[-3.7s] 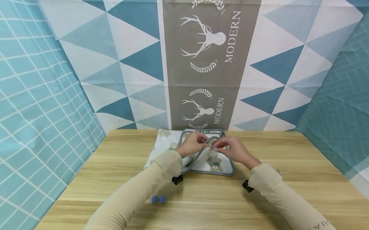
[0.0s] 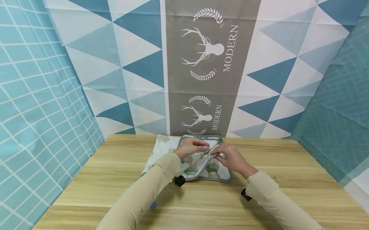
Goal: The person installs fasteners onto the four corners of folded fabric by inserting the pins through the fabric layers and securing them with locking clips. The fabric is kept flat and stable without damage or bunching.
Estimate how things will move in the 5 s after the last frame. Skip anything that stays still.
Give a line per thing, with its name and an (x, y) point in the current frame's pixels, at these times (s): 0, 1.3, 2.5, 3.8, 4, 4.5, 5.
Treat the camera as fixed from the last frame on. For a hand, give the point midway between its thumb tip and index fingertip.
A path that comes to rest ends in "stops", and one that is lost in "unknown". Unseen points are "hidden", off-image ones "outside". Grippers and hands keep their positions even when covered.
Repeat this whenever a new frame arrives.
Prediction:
round blue locking clip: (207, 149) (207, 150) (206, 150) (209, 152) (210, 152) (199, 146) (189, 141)
left hand: (205, 148) (207, 150) (206, 150) (205, 153) (208, 161) (209, 159) (182, 142)
right hand: (209, 157) (209, 157) (209, 158) (210, 158) (210, 157) (211, 157) (218, 155)

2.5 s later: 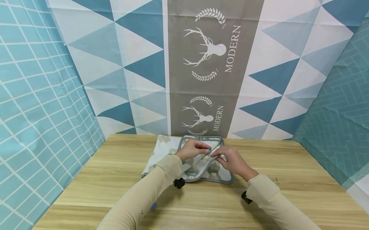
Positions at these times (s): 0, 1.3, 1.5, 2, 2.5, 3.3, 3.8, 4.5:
round blue locking clip: (208, 151) (211, 153) (211, 153) (200, 147) (190, 141) (188, 145) stops
left hand: (207, 150) (206, 154) (209, 162) (210, 160) (183, 143) (179, 143) (184, 159) (215, 174)
right hand: (210, 159) (211, 159) (212, 158) (212, 158) (219, 156) (222, 155) (240, 161) (266, 181)

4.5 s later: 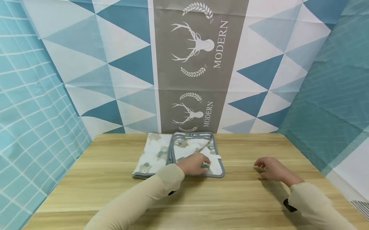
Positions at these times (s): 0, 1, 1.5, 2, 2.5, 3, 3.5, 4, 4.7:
small metal fastener pin: hidden hidden (255, 173) (238, 170) (222, 161) (211, 154) (208, 153) hidden hidden
left hand: (206, 170) (214, 173) (212, 172) (210, 169) (203, 152) (200, 148) (200, 148) (203, 151) (191, 153)
right hand: (255, 174) (262, 176) (254, 176) (237, 170) (220, 162) (210, 155) (206, 154) (206, 151) (209, 157)

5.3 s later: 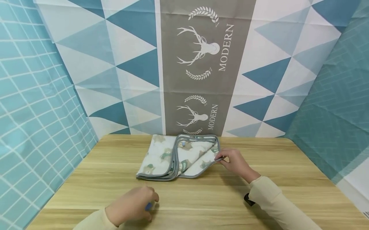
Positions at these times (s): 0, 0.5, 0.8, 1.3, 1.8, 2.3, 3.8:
round blue locking clip: (149, 206) (153, 202) (179, 164) (203, 152) (208, 152) (209, 152) (212, 154)
left hand: (148, 215) (151, 206) (179, 169) (201, 152) (207, 152) (208, 152) (152, 159)

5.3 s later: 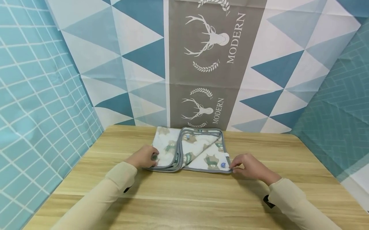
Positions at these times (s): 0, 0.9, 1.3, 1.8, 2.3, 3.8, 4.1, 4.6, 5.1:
right hand: (229, 171) (183, 137) (182, 137) (185, 141) (203, 142) (191, 138) (181, 137) (184, 136) (188, 133)

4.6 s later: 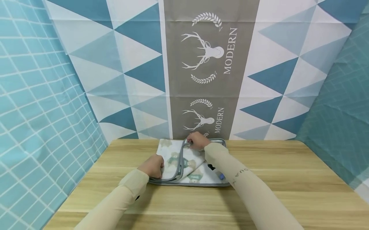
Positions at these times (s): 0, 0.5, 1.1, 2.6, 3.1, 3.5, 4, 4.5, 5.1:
right hand: (186, 146) (189, 142) (212, 144) (192, 136) (185, 138) (187, 139) (193, 135) (218, 144) (225, 150)

